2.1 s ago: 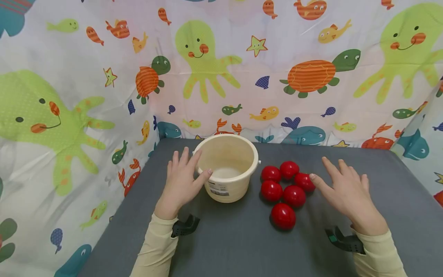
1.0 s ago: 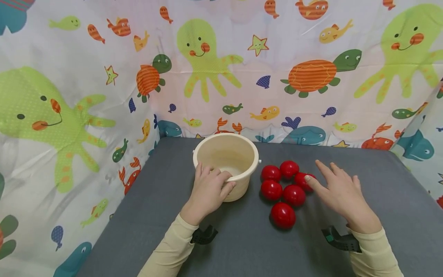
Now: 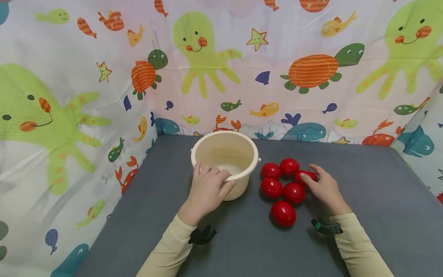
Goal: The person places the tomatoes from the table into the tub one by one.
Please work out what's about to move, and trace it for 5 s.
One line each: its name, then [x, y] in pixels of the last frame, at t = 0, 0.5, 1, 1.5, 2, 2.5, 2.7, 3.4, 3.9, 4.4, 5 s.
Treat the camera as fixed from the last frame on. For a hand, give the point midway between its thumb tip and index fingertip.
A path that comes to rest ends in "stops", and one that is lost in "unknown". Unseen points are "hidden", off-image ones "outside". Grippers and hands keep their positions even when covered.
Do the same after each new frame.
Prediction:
red tomato: [305, 178] [305, 179] [305, 179] [305, 178] [306, 167] [285, 141] [271, 135] [235, 140] [226, 149] [222, 157] [223, 163]
right hand: [306, 169] [303, 169] [303, 170] [303, 170] [306, 158] [285, 133] [271, 127] [235, 133] [224, 143] [218, 153] [221, 157]

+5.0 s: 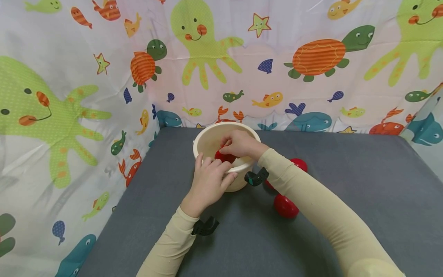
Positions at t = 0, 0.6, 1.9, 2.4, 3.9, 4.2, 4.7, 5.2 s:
red tomato: [300, 165] [300, 165] [300, 165] [300, 165] [294, 168] [295, 168] [298, 167] [300, 152]
right hand: [223, 150] [222, 144] [312, 132] [311, 148] [294, 160] [295, 161] [298, 157] [300, 143]

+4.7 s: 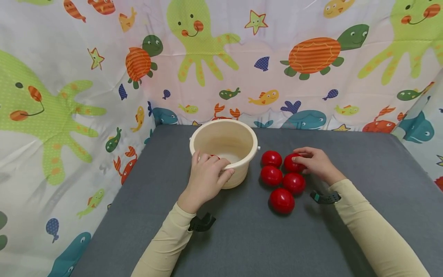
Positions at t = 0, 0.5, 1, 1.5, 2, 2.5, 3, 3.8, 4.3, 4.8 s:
red tomato: [294, 163] [296, 149] [280, 126] [255, 124] [233, 131] [223, 140] [224, 143] [222, 148] [235, 161] [235, 161]
right hand: [293, 154] [296, 140] [280, 118] [255, 116] [233, 123] [223, 133] [223, 136] [222, 140] [223, 140] [230, 133]

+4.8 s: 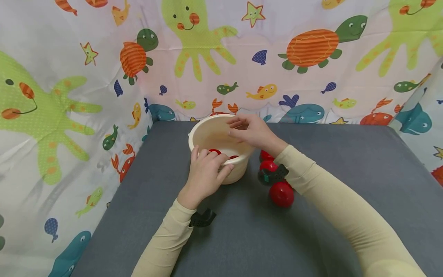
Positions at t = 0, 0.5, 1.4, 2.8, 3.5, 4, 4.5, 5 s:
red tomato: [294, 178] [294, 178] [294, 178] [293, 176] [293, 175] [295, 169] [293, 142] [273, 112]
right hand: [229, 128] [276, 112] [302, 145] [291, 168] [292, 168] [294, 160] [292, 133] [272, 103]

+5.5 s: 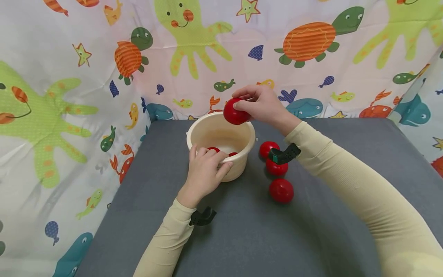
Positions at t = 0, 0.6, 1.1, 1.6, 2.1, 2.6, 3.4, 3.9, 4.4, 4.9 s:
red tomato: [237, 111] [220, 128] [219, 137] [220, 139] [214, 148] stops
right hand: [236, 101] [218, 120] [218, 129] [218, 131] [219, 133] [220, 132] [281, 104] [296, 124] [288, 147] [280, 156]

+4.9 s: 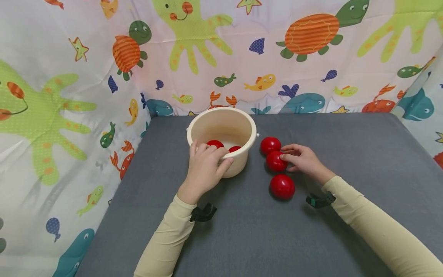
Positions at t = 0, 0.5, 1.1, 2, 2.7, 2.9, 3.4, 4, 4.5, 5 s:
red tomato: [277, 162] [276, 162] [276, 162] [276, 162] [282, 149] [282, 138] [268, 119] [237, 116] [228, 124] [226, 128]
right hand: [281, 153] [279, 154] [279, 153] [281, 153] [285, 139] [286, 129] [272, 108] [241, 106] [232, 115] [230, 119]

